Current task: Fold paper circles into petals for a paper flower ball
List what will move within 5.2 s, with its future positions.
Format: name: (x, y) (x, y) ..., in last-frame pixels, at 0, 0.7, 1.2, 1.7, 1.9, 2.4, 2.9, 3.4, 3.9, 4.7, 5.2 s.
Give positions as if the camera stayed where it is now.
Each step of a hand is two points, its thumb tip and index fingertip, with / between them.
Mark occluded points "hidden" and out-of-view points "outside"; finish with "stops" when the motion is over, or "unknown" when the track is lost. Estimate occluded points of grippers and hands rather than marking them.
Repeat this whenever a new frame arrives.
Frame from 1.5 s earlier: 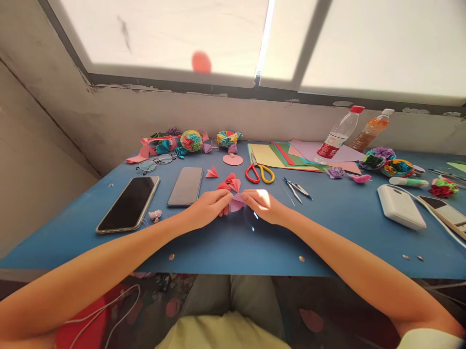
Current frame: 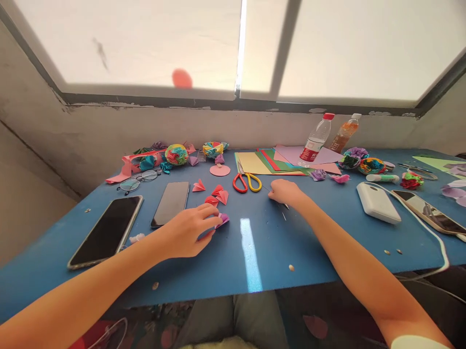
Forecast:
folded purple paper circle: (223, 219) (230, 208) (236, 204) (232, 205) (229, 200) (220, 197) (212, 196) (215, 198) (223, 211) (224, 210) (220, 205)
thin white tape strip: (282, 213) hidden hidden hidden hidden (240, 199) (239, 201) (237, 204) hidden hidden hidden
left hand: (212, 228)/(221, 227) (223, 217)/(227, 216) (224, 213)/(235, 212) (225, 213)/(231, 212) (220, 210)/(227, 207) (216, 206)/(220, 204) (209, 203)/(212, 203) (211, 203)/(217, 203) (219, 210)/(223, 212) (222, 214)/(226, 213) (221, 215)/(227, 214)
right hand: (268, 194)/(274, 192) (283, 178)/(288, 176) (244, 195)/(250, 196) (245, 198)/(241, 196) (247, 197)/(245, 197) (249, 200)/(257, 207) (248, 203)/(256, 212) (248, 201)/(251, 207) (238, 210)/(227, 209) (237, 214)/(229, 211) (237, 216)/(228, 212)

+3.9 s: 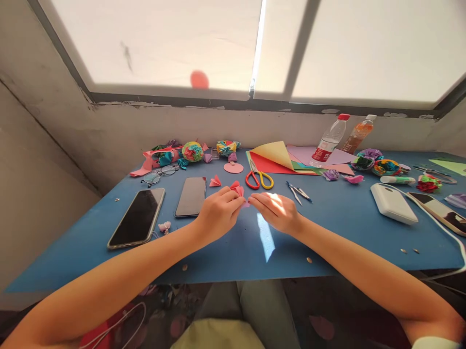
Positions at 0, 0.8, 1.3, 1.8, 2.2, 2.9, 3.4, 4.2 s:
folded purple paper circle: (245, 203) (248, 201) (244, 197) (245, 198) (245, 199) (240, 197) (252, 185) (254, 181)
left hand: (242, 202)/(245, 204) (246, 205)/(250, 204) (245, 206)/(251, 204) (245, 207)/(251, 204) (246, 208)/(252, 205) (230, 174)/(228, 176) (240, 189)/(236, 184) (243, 189)/(241, 183)
right hand: (259, 203)/(249, 200) (259, 206)/(252, 202) (259, 207)/(252, 203) (258, 206)/(251, 202) (260, 205)/(252, 205) (263, 200)/(255, 202) (268, 189)/(266, 191) (269, 184)/(269, 190)

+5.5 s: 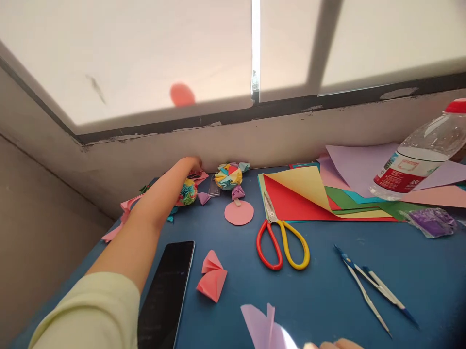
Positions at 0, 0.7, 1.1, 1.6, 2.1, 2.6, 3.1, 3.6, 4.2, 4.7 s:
folded purple paper circle: hidden hidden (311, 262) (272, 249) (211, 271) (264, 278) (237, 331) (250, 314) outside outside
red and yellow scissors: (279, 234) (279, 234) (279, 234) (275, 249) (245, 263) (246, 258) stops
pink paper petal: (211, 262) (211, 262) (219, 253) (269, 302) (207, 304) stops
pink paper petal: (212, 285) (212, 285) (221, 277) outside outside outside outside outside hidden hidden
left hand: (206, 169)/(203, 167) (203, 168)/(199, 165) (223, 278)/(230, 274) (263, 341)/(276, 309) outside/(215, 337) outside/(175, 316) (193, 312)/(207, 284) (191, 278)/(167, 262) outside outside

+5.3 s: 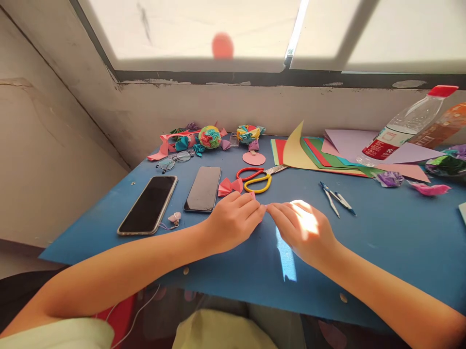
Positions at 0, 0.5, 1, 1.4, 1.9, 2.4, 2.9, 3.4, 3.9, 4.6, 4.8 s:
left hand: (262, 212)/(264, 210) (262, 212)/(265, 211) (264, 214)/(265, 213) (264, 215)/(268, 213) (263, 213)/(266, 211) (264, 215)/(267, 213) (265, 215)/(268, 213) (265, 214)/(268, 214) (268, 213)/(267, 213) (266, 216)/(270, 215) (267, 218)/(269, 218)

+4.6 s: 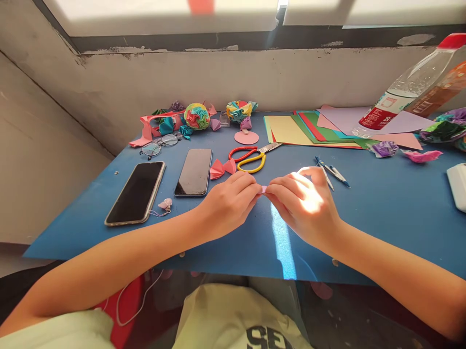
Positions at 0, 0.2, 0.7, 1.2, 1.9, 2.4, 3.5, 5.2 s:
left hand: (259, 194)/(263, 193) (260, 197)/(262, 196) (260, 192)/(263, 195) (260, 199)/(261, 196) (257, 195)/(254, 199) (257, 195)/(259, 201) (260, 199)/(261, 201) (258, 196)/(261, 198)
right hand: (274, 189)/(278, 200) (276, 190)/(276, 201) (276, 192)/(268, 194) (278, 191)/(273, 199) (277, 192)/(272, 200) (277, 193)/(273, 201) (279, 193)/(274, 200) (272, 192)/(270, 196)

